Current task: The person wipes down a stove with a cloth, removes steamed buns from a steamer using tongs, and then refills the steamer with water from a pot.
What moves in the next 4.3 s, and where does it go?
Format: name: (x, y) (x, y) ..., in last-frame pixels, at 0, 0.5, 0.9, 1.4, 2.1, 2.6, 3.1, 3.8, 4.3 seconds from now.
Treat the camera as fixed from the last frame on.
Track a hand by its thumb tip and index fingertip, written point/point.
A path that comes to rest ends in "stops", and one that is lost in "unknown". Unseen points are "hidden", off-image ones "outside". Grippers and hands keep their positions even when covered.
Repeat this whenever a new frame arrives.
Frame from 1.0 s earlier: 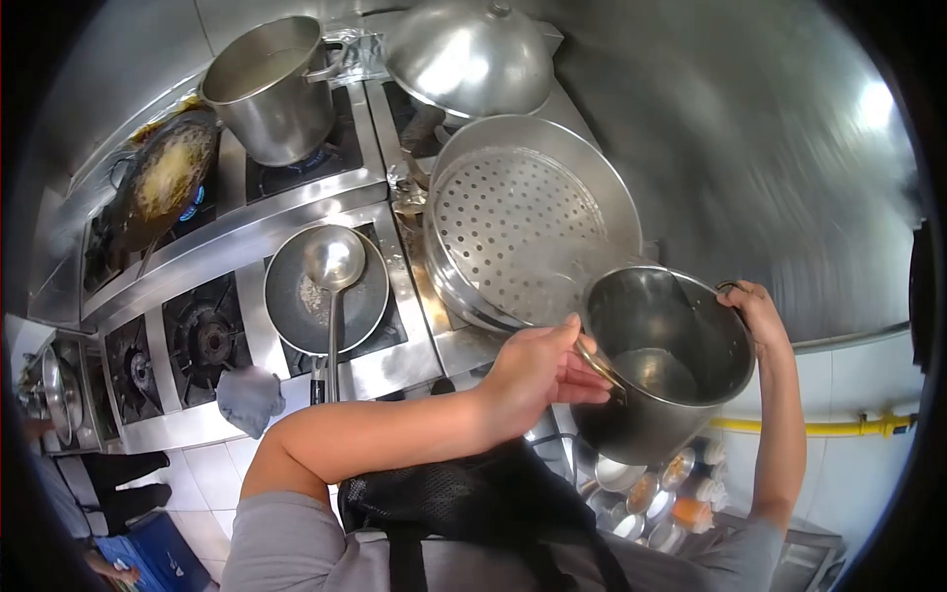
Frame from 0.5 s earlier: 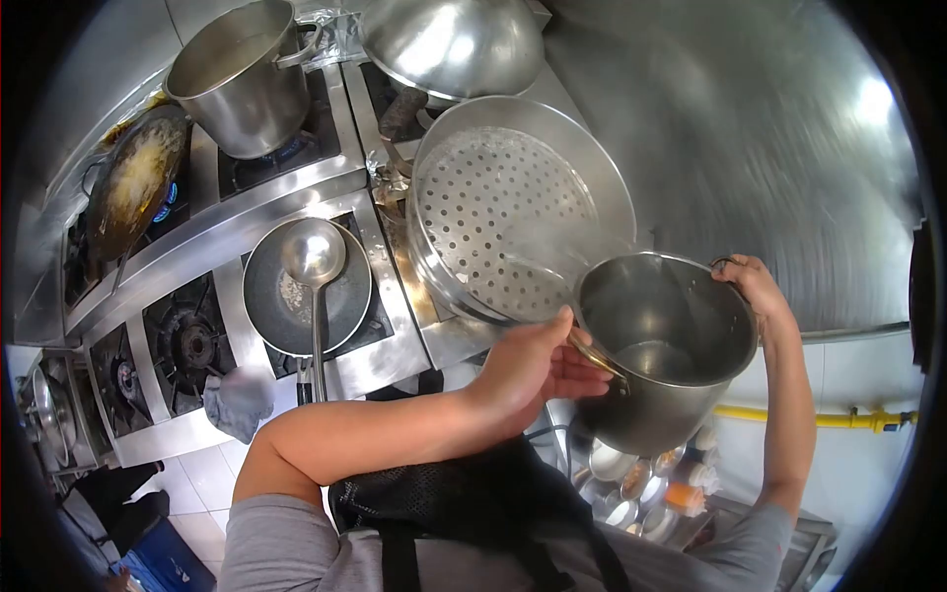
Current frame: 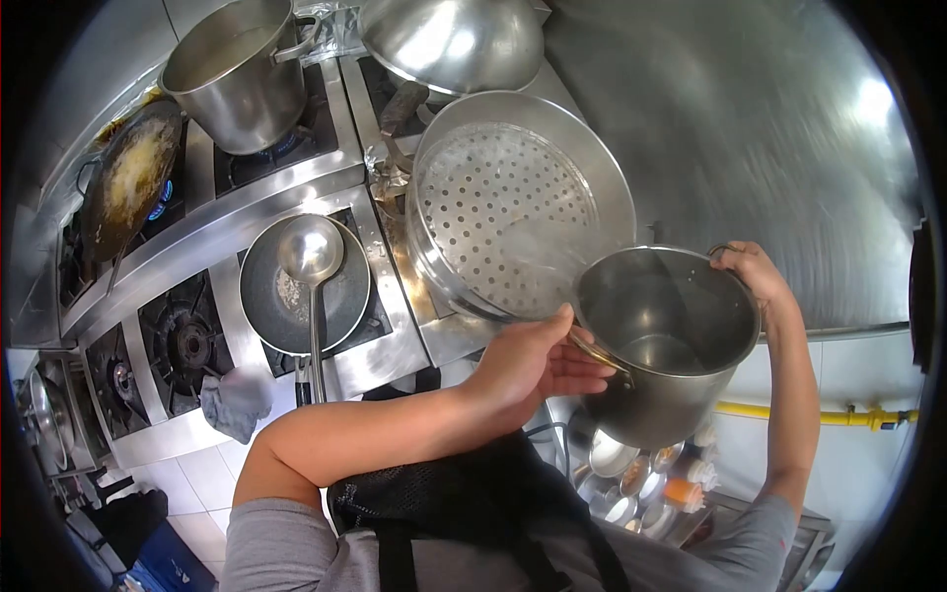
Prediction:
steel pot with two handles: (664, 342) (661, 340) (655, 339) (653, 333) (653, 318) (653, 279) (697, 281) (792, 316) (753, 418)
domed steel steamer lid: (451, 36) (451, 36) (451, 36) (451, 36) (451, 36) (451, 36) (451, 36) (471, 25) (471, 19)
left hand: (564, 305)/(591, 338) (577, 342)/(588, 342) (557, 325)/(548, 312) (579, 367)/(581, 326) (566, 343)/(562, 316) (553, 325)/(552, 314) (607, 323)/(601, 315) outside outside
right hand: (720, 262)/(713, 263) (719, 251)/(715, 256) (717, 247)/(716, 251) (706, 233)/(707, 237) (705, 179)/(685, 201) (638, 138)/(629, 168) (687, 136)/(686, 169) (866, 382)/(860, 363) (821, 479)/(819, 462)

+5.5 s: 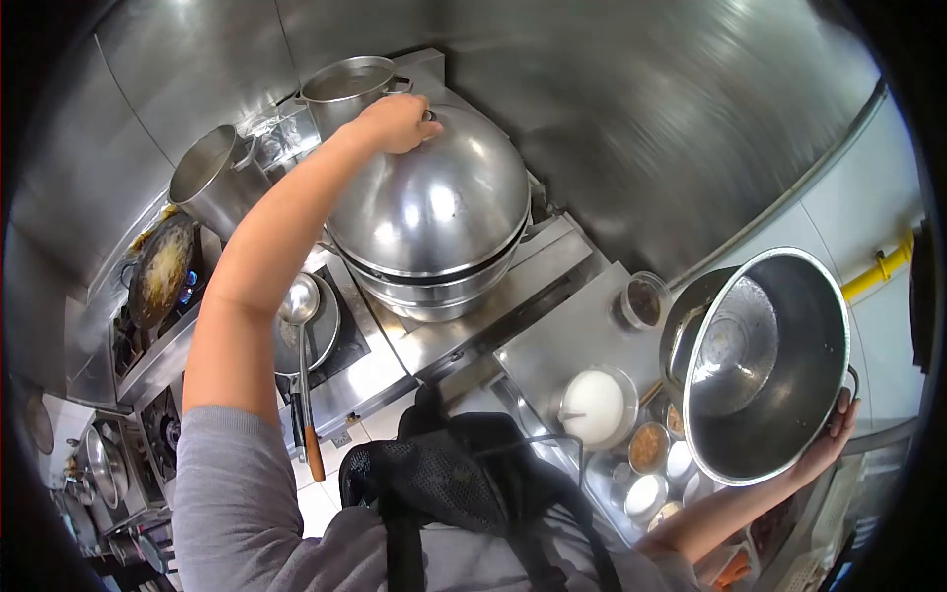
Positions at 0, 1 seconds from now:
right hand: (856, 402)/(841, 418) (851, 409)/(841, 387)

